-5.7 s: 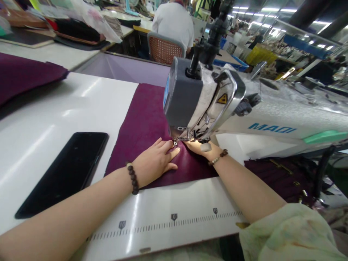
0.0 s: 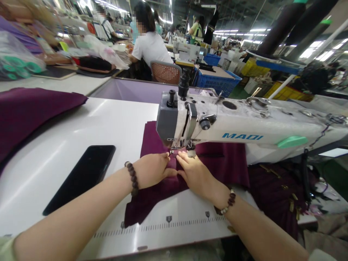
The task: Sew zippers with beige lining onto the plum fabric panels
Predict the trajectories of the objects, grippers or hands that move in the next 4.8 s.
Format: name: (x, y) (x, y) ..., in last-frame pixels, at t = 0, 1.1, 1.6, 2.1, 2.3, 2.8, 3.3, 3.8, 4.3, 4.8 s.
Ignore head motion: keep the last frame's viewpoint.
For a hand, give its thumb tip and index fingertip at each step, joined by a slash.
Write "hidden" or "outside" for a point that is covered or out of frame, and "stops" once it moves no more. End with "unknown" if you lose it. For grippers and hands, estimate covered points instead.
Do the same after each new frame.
plum fabric panel with zipper and beige lining: (182, 178) (177, 176) (182, 169) (183, 168) (182, 169) (183, 169) (178, 173) stops
right hand: (179, 170)/(175, 158) (179, 167)/(174, 156) (263, 86)/(248, 59) (225, 88)/(230, 91) (236, 55)/(239, 71) (204, 162)/(195, 158) (180, 166)/(176, 154) stops

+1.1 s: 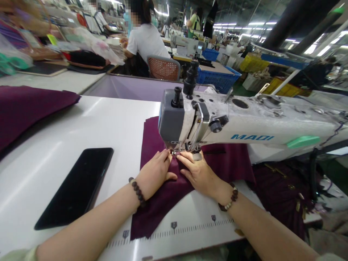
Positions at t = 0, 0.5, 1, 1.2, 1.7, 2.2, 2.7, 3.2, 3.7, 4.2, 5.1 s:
plum fabric panel with zipper and beige lining: (181, 178) (186, 171) (186, 170) (185, 170) (186, 171) (181, 175) (180, 175) (179, 174) stops
right hand: (182, 169)/(176, 157) (286, 81)/(271, 48) (234, 85)/(238, 88) (249, 46)/(250, 64) (216, 170)/(204, 163) (183, 167)/(178, 155) (183, 167)/(177, 155) (183, 167)/(177, 154) (183, 167)/(176, 155) (184, 167)/(175, 154) (182, 165)/(177, 153)

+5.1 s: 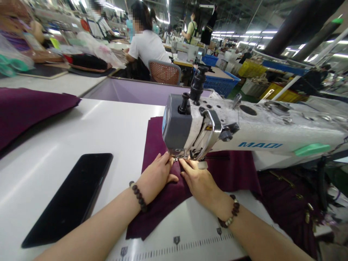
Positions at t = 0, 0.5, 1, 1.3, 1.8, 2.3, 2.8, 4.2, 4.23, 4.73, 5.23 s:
plum fabric panel with zipper and beige lining: (182, 180) (181, 181) (202, 214) (193, 212) (184, 212) (182, 209) (182, 209) (193, 241) (193, 242) outside (211, 205)
left hand: (177, 181)/(174, 162) (177, 178)/(175, 159) (169, 167)/(171, 165) (175, 184)/(176, 170) (178, 184)/(178, 172) (178, 185)/(179, 171) (178, 181)/(179, 174) outside outside outside outside
right hand: (185, 172)/(179, 159) (185, 170)/(182, 159) (205, 204)/(195, 192) (189, 186)/(181, 172) (187, 193)/(178, 178) (189, 193)/(178, 179) (189, 193)/(178, 179) (174, 208)/(176, 191) (174, 208)/(173, 190) outside/(192, 229) outside

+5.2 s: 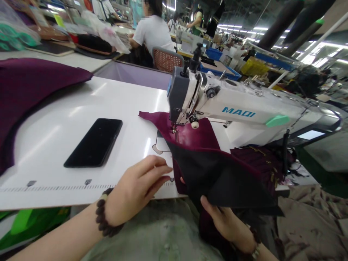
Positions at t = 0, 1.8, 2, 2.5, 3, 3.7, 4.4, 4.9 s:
plum fabric panel with zipper and beige lining: (198, 159) (198, 164) (198, 163) (192, 166) (184, 173) (181, 170) (179, 167) (179, 165)
left hand: (168, 177)/(174, 171) (176, 193)/(171, 200) (175, 194)/(170, 201) (158, 171)/(158, 173) (174, 191)/(177, 169) (172, 199)/(174, 172) (174, 204)/(177, 175) (171, 194)/(177, 168)
right hand: (201, 207)/(192, 193) (199, 207)/(184, 193) (196, 207)/(183, 188) (197, 211)/(178, 189) (192, 231)/(179, 206) (182, 162)/(176, 151) (183, 161)/(177, 150) (180, 155)/(177, 145)

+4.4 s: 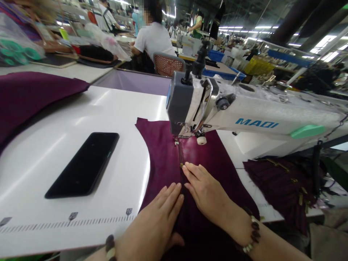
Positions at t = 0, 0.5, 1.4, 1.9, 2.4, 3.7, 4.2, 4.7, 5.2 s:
plum fabric panel with zipper and beige lining: (185, 188) (185, 186) (183, 183) (183, 178) (184, 179) (184, 175) (182, 167) (181, 160) (182, 158)
left hand: (180, 241)/(183, 199) (175, 225)/(181, 190) (175, 197)/(179, 168) (176, 194)/(178, 166) (177, 194)/(178, 166) (175, 200)/(181, 176) (176, 186)/(180, 166) (177, 178)/(180, 160) (178, 177)/(180, 159)
right hand: (189, 182)/(181, 168) (186, 174)/(181, 161) (181, 156)/(179, 145) (184, 148)/(181, 148) unknown

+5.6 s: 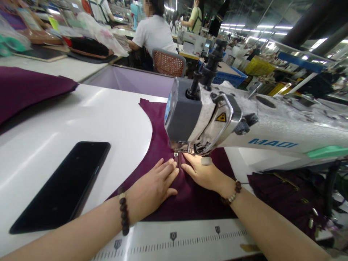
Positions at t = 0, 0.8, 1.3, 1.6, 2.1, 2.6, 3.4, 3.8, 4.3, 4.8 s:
plum fabric panel with zipper and beige lining: (182, 169) (180, 162) (179, 161) (180, 161) (179, 170) (180, 171) (195, 195) (191, 192) stops
left hand: (175, 190)/(180, 170) (177, 177)/(179, 160) (178, 174)/(180, 158) (176, 174)/(179, 159) (178, 185)/(177, 160) (175, 181)/(176, 160) (179, 183)/(174, 162) (181, 186)/(175, 161) (179, 185)/(175, 158) (180, 185)/(174, 158)
right hand: (182, 164)/(180, 157) (185, 155)/(181, 158) (187, 156)/(182, 160) (187, 156)/(181, 158) (182, 158)/(183, 156) (184, 162)/(186, 153) (184, 169)/(179, 155) (186, 169)/(179, 156) stops

